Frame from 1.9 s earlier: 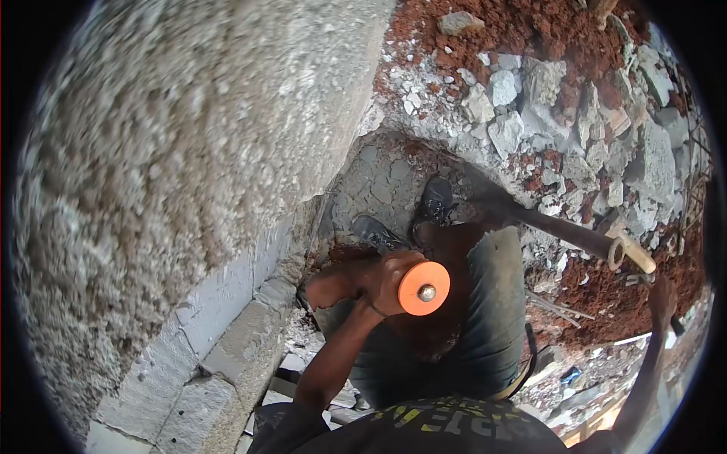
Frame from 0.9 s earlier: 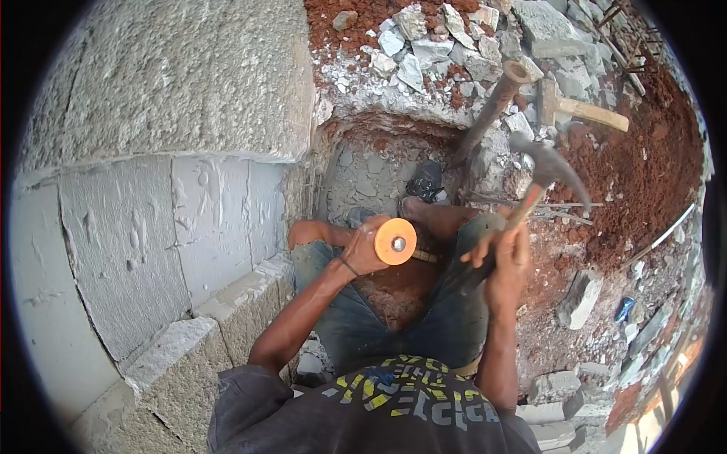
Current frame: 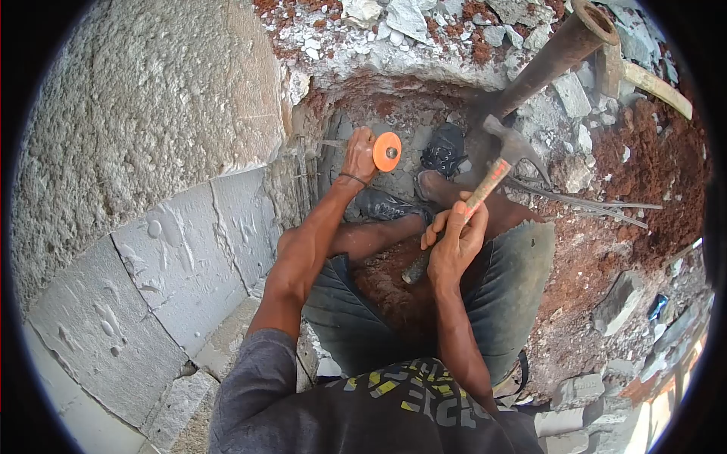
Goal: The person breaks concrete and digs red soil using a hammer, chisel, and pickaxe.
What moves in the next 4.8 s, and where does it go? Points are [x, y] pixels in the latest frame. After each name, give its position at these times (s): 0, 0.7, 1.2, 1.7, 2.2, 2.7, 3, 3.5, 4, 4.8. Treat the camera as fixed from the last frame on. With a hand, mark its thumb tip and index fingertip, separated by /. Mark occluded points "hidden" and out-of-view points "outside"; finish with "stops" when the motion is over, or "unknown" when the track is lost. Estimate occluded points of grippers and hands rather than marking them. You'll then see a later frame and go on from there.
chisel with orange hand guard: [370, 149] [361, 139] [359, 135] [357, 142] [353, 146] [352, 149] [357, 156] [349, 156] [345, 152] [341, 150]
claw hammer with orange handle and black grip: [478, 196] [463, 194] [399, 187] [399, 193] [429, 182] [460, 183] [513, 206] [464, 199] [391, 198] [399, 190]
left hand: [378, 148]/[374, 144] [375, 137]/[371, 131] [376, 135]/[370, 130] [373, 140]/[368, 134] [367, 139]/[361, 132] [367, 151]/[363, 142] [369, 160]/[368, 153] [362, 156]/[360, 146] stops
right hand: [460, 202]/[454, 193] [433, 196]/[431, 198] [388, 201]/[395, 204] [397, 207]/[397, 213] [420, 198]/[412, 205] [440, 199]/[429, 204] [510, 218]/[478, 212] [433, 215]/[417, 219] [396, 209]/[396, 210] [397, 205]/[397, 213]

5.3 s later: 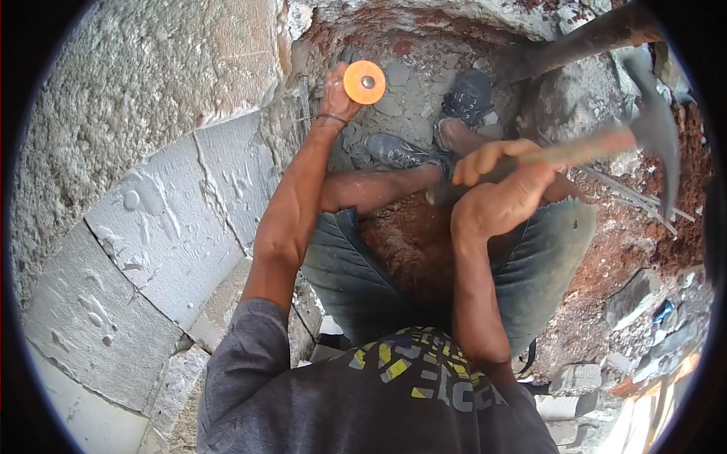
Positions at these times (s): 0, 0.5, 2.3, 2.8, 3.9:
claw hammer with orange handle and black grip: [557, 155] [403, 132] [422, 151] [439, 136] [410, 132]
left hand: [369, 85]/[362, 75] [370, 87]/[365, 78] [378, 87]/[374, 71] [378, 87]/[374, 72] [382, 67]/[376, 56]
right hand: [517, 160]/[482, 152] [423, 145]/[424, 154] [442, 183]/[435, 183] [431, 165]/[430, 174] [401, 157]/[409, 164]

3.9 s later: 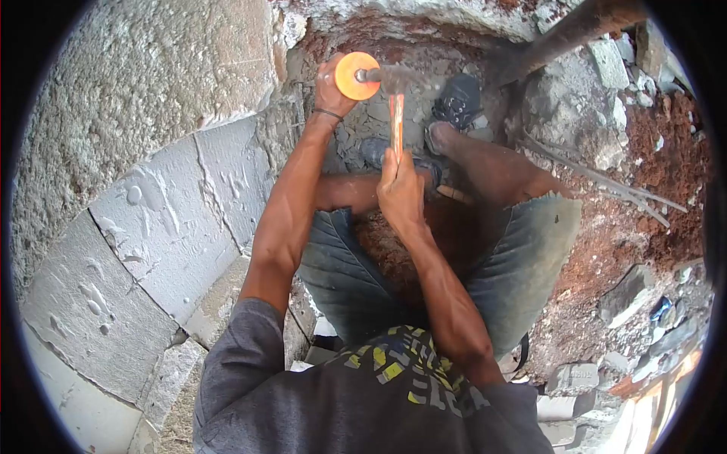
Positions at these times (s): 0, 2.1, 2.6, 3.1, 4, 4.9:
chisel with orange hand guard: [344, 79] [351, 69] [347, 73] [344, 69] [353, 103] [345, 82]
claw hammer with orange handle and black grip: [398, 134] [498, 127] [600, 180] [410, 124] [517, 150] [398, 139]
left hand: [371, 73]/[365, 62] [373, 68]/[365, 57] [367, 70]/[359, 58] [365, 62]/[355, 49] [373, 103]/[371, 94] [366, 83]/[359, 69]
right hand: [389, 158]/[396, 165] [492, 140]/[465, 153] [592, 186]/[547, 148] [399, 142]/[401, 153] [494, 174]/[459, 168] [415, 163]/[423, 161]

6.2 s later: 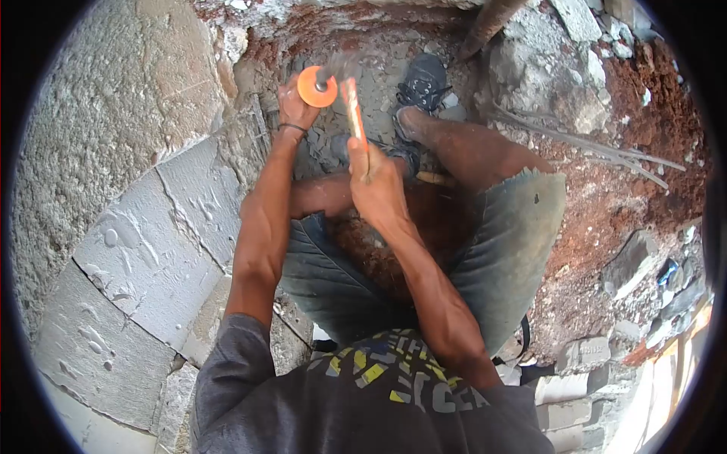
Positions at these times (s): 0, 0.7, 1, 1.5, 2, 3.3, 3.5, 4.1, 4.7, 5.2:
chisel with orange hand guard: [307, 92] [353, 121] [324, 95] [323, 91] [301, 80] [315, 77] [317, 77] [302, 77] [302, 78] [299, 83]
claw hammer with orange handle and black grip: [357, 125] [405, 115] [431, 111] [391, 130] [393, 113] [354, 122] [455, 97] [379, 126] [503, 109] [463, 131]
left hand: [322, 89]/[318, 76] [368, 128]/[366, 116] [345, 98]/[341, 89] [342, 85]/[337, 75] [319, 70]/[313, 65] [339, 73]/[333, 66] [337, 71]/[330, 64] [325, 72]/[317, 63] [325, 71]/[318, 60] [322, 76]/[313, 67]

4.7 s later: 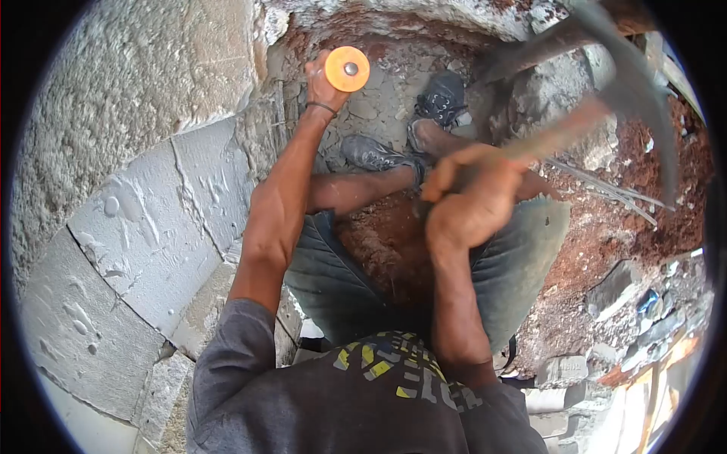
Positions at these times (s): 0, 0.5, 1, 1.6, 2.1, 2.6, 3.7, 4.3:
chisel with orange hand guard: [335, 74] [332, 78] [352, 100] [329, 90] [327, 82] [322, 78] [317, 83] [314, 82]
claw hammer with orange handle and black grip: [540, 144] [499, 155] [487, 141] [546, 213] [403, 146] [375, 137] [369, 135] [444, 117]
left hand: [360, 71]/[355, 60] [356, 76]/[349, 65] [371, 104]/[368, 94] [352, 86]/[344, 77] [350, 77]/[339, 68] [347, 74]/[335, 63] [343, 81]/[334, 71] [333, 75]/[323, 67]
right hand: [473, 164]/[448, 158] [425, 145]/[408, 145] [473, 157]/[439, 171] [493, 211]/[451, 185] [392, 169]/[390, 170] [379, 162]/[379, 174] [362, 146]/[366, 156] [434, 143]/[402, 171]

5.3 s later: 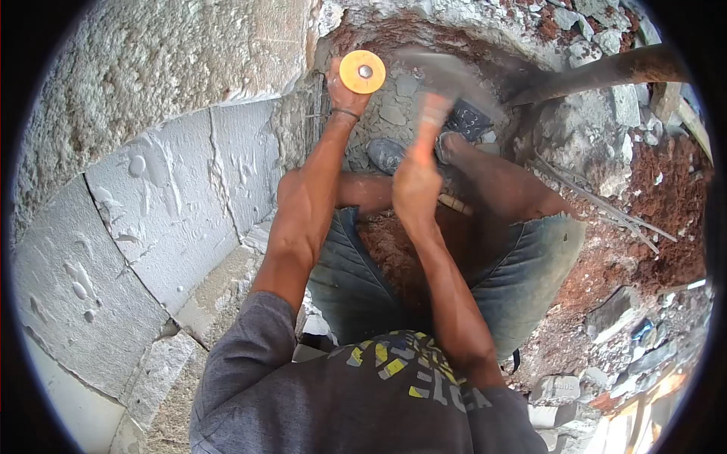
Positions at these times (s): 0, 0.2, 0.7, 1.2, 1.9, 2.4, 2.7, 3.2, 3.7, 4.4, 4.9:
chisel with orange hand guard: [352, 77] [353, 79] [361, 84] [382, 126] [379, 137] [383, 143] [369, 131] [367, 148] [383, 138] [376, 115] [360, 85]
claw hammer with orange handle and black grip: [426, 135] [514, 125] [541, 132] [463, 121] [478, 136] [479, 136] [478, 137] [473, 135] [468, 136] stops
left hand: [373, 71]/[358, 60] [369, 68]/[355, 59] [380, 81]/[367, 73] [398, 137]/[393, 129] [397, 147]/[394, 135] [401, 148]/[395, 138] [386, 142]/[383, 133] [379, 161]/[379, 156] [403, 149]/[403, 138] [401, 123]/[400, 114] [378, 79]/[372, 79]
right hand: [414, 146]/[409, 155] [513, 143]/[464, 162] [541, 142]/[485, 151] [465, 125]/[444, 156] [482, 131]/[462, 159] [480, 132]/[461, 158] [482, 132]/[462, 157] [472, 133]/[454, 157] stops

